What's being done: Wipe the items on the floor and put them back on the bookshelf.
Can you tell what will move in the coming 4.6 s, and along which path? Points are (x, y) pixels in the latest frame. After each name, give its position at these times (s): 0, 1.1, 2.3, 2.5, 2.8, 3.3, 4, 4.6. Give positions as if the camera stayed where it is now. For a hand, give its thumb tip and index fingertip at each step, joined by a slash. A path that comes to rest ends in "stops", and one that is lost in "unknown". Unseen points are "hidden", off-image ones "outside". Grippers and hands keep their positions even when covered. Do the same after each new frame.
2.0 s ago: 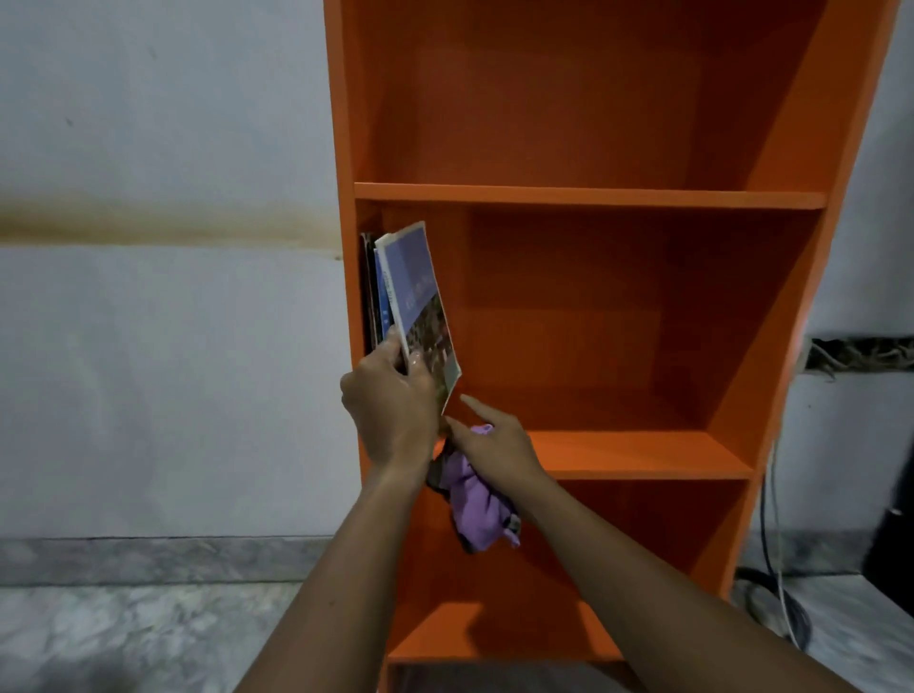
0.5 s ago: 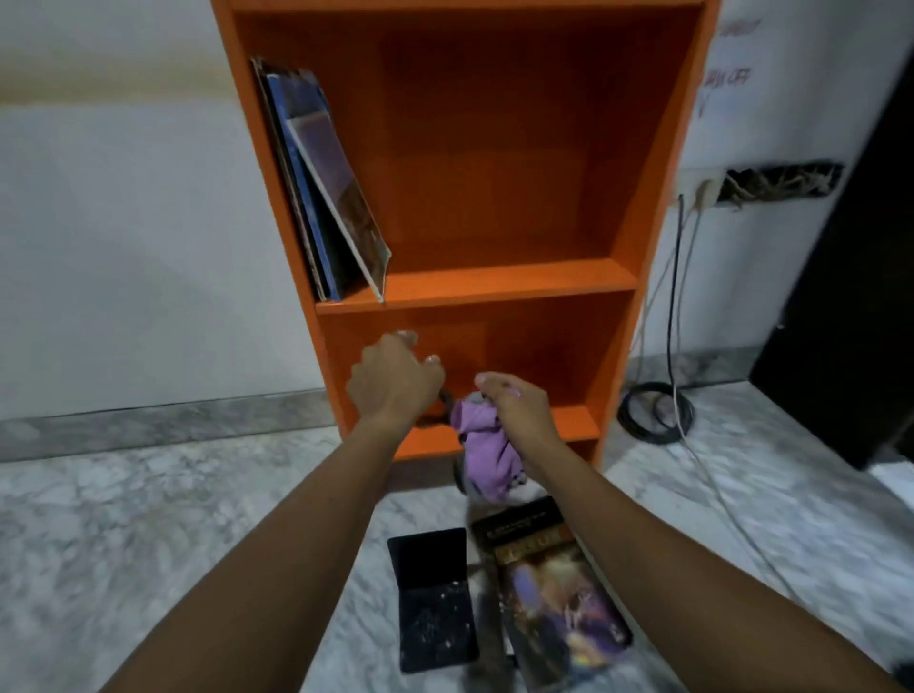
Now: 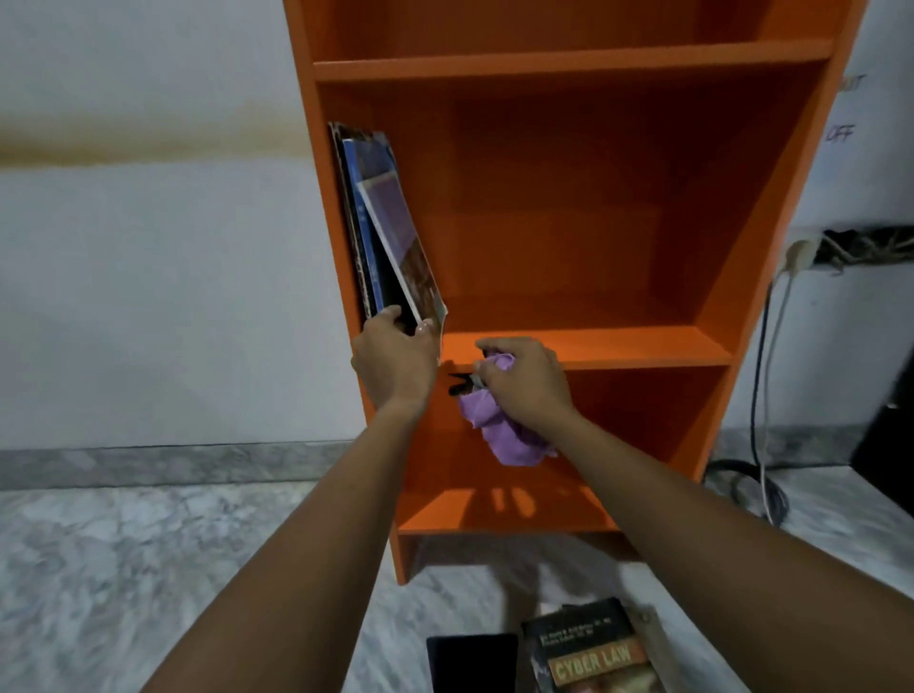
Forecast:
purple and grey cloth: (497, 420) (466, 414) outside outside outside outside outside (684, 681)
thin book with lavender landscape cover: (404, 257) (403, 251) (388, 247) stops
dark Cyber Law book: (591, 660) (591, 660) outside outside outside outside outside outside
left hand: (430, 315)/(402, 309) (397, 310)/(389, 307) outside outside outside outside outside outside
right hand: (477, 360)/(474, 344) (419, 359)/(415, 337) outside outside outside outside outside (691, 669)/(678, 647)

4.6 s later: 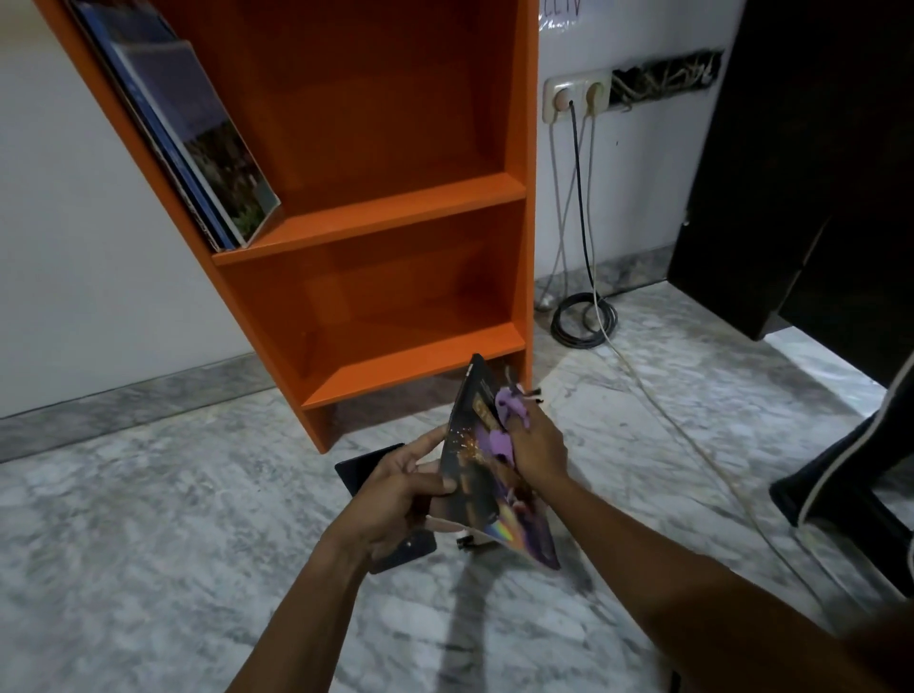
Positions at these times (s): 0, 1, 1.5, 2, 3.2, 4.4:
purple and grey cloth: (506, 423) (451, 432) (498, 443) (472, 409) (354, 166) (292, 231)
dark Cyber Law book: (488, 472) (455, 469) (411, 433) (398, 369) (200, 96) (151, 106)
left hand: (459, 493)/(468, 430) (429, 401)/(470, 403) (361, 385)/(404, 375) (420, 351)/(416, 365) (239, 179)/(230, 150) (216, 180)/(190, 182)
right hand: (507, 413)/(503, 406) (451, 394)/(441, 353) (484, 410)/(472, 429) (471, 407)/(462, 401) (361, 138)/(345, 122) (290, 222)/(270, 199)

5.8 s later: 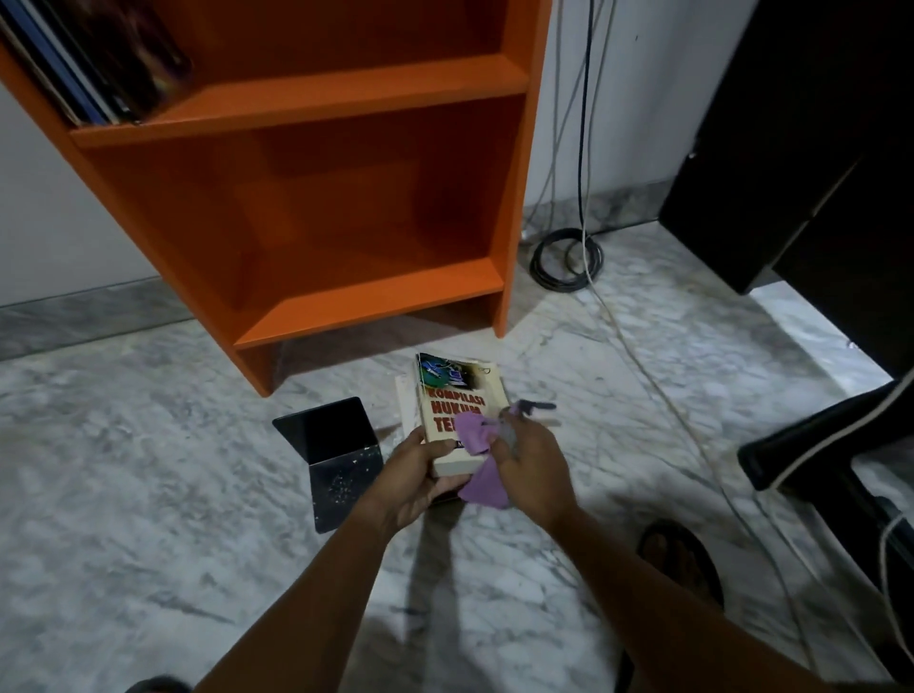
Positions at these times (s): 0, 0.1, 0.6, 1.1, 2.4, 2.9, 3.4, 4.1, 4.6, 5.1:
purple and grey cloth: (484, 454) (460, 451) (529, 382) (426, 458) (408, 423) (475, 435) (379, 391) (323, 75) outside (202, 111)
cream Kompilasi Hukum Telematika book: (460, 410) (463, 409) (492, 444) (461, 415) (391, 466) (300, 393) (233, 284) hidden outside outside
left hand: (453, 452)/(459, 431) (458, 462)/(463, 424) (447, 500)/(454, 426) (426, 469)/(439, 425) (380, 366)/(425, 357) (265, 305)/(316, 289) (376, 294)/(334, 293) (140, 76)/(138, 34) outside (116, 31)/(62, 34)
right hand: (495, 435)/(501, 418) (471, 442)/(469, 407) (540, 357)/(527, 367) (405, 432)/(377, 400) (376, 346)/(353, 297) (430, 404)/(422, 384) (367, 412)/(359, 362) outside outside (140, 42)/(165, 54)

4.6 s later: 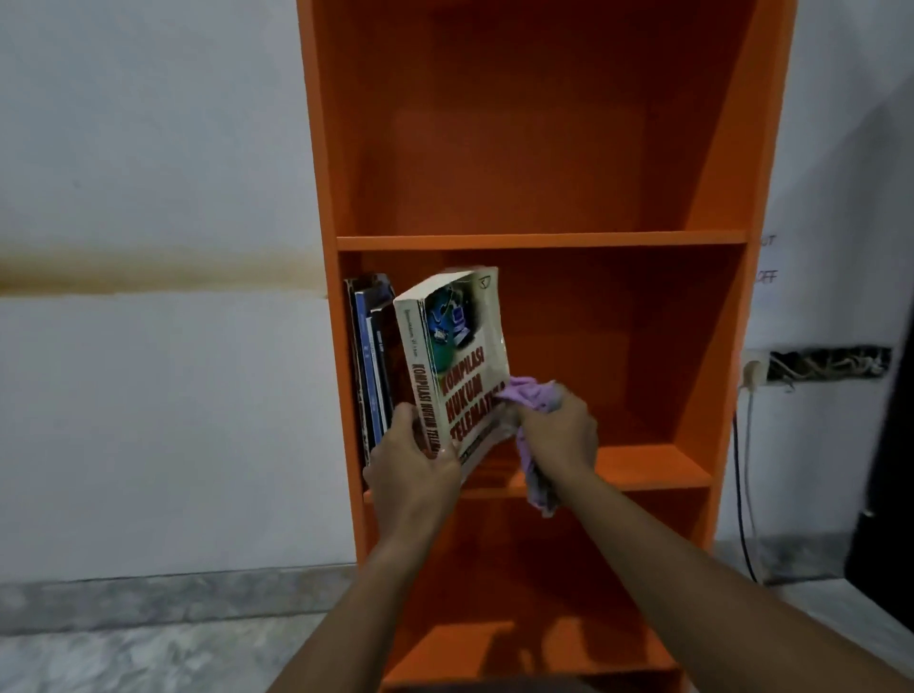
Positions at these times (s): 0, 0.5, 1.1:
purple and grey cloth: (531, 421) (452, 476) (451, 467)
cream Kompilasi Hukum Telematika book: (457, 369) (413, 383) (411, 384)
left hand: (457, 434)/(436, 423) (425, 435)/(399, 440) (424, 440)/(396, 439)
right hand: (515, 399)/(521, 407) (431, 435)/(437, 436) (440, 429)/(449, 447)

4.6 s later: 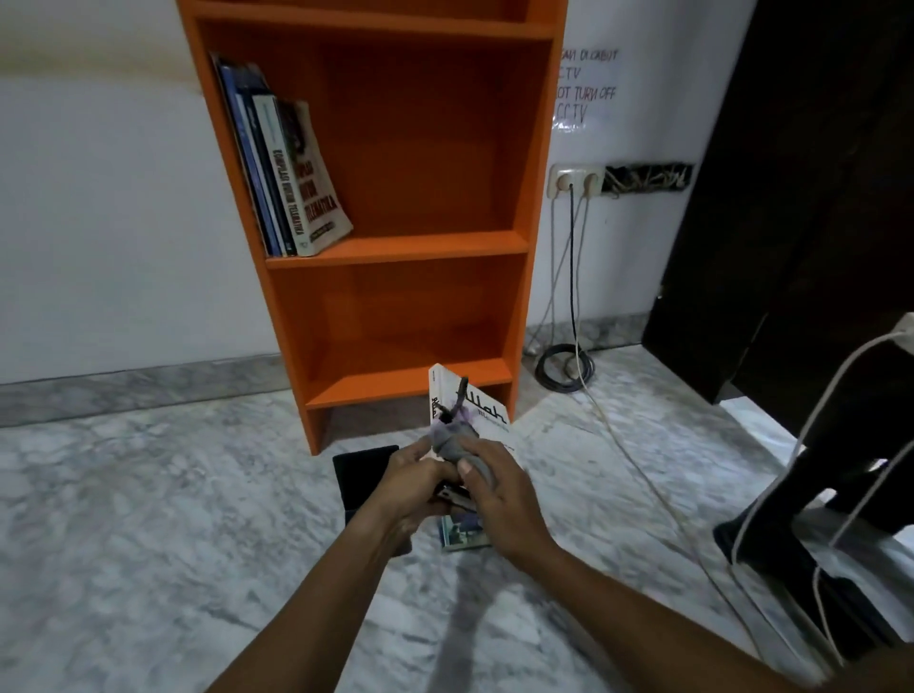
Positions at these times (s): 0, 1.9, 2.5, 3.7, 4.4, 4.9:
purple and grey cloth: (457, 440) (443, 390) (489, 409) (396, 355) (417, 161) (346, 213)
white Allah book: (471, 421) (450, 455) (378, 408) (364, 347) (367, 191) (317, 188)
left hand: (464, 482)/(462, 443) (421, 388)/(445, 389) (316, 374)/(351, 358) (319, 301)/(362, 295) (338, 214)/(328, 195) (314, 215)/(299, 218)
right hand: (464, 462)/(453, 442) (422, 397)/(453, 358) (476, 393)/(459, 391) (392, 381)/(406, 308) (410, 181)/(415, 184) (335, 232)/(338, 231)

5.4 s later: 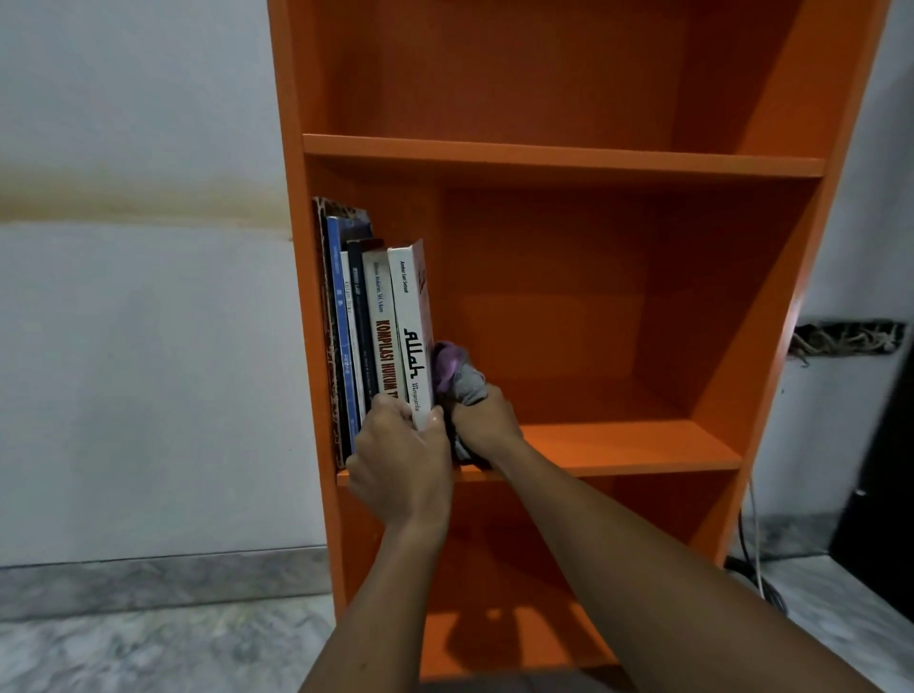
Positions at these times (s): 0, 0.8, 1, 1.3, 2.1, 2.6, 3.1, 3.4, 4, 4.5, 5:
purple and grey cloth: (458, 381) (498, 363) (449, 384) (465, 376) (554, 458) outside outside outside outside outside outside
white Allah book: (414, 336) (415, 336) (413, 335) (416, 333) (425, 389) stops
left hand: (434, 402)/(408, 414) (434, 402)/(415, 419) (433, 402)/(413, 418) (436, 406)/(400, 417) (509, 533)/(489, 499) outside outside outside outside outside outside
right hand: (440, 402)/(447, 399) (498, 396)/(498, 370) (439, 411)/(447, 400) (470, 408)/(464, 396) (545, 472)/(549, 454) outside outside outside outside outside outside

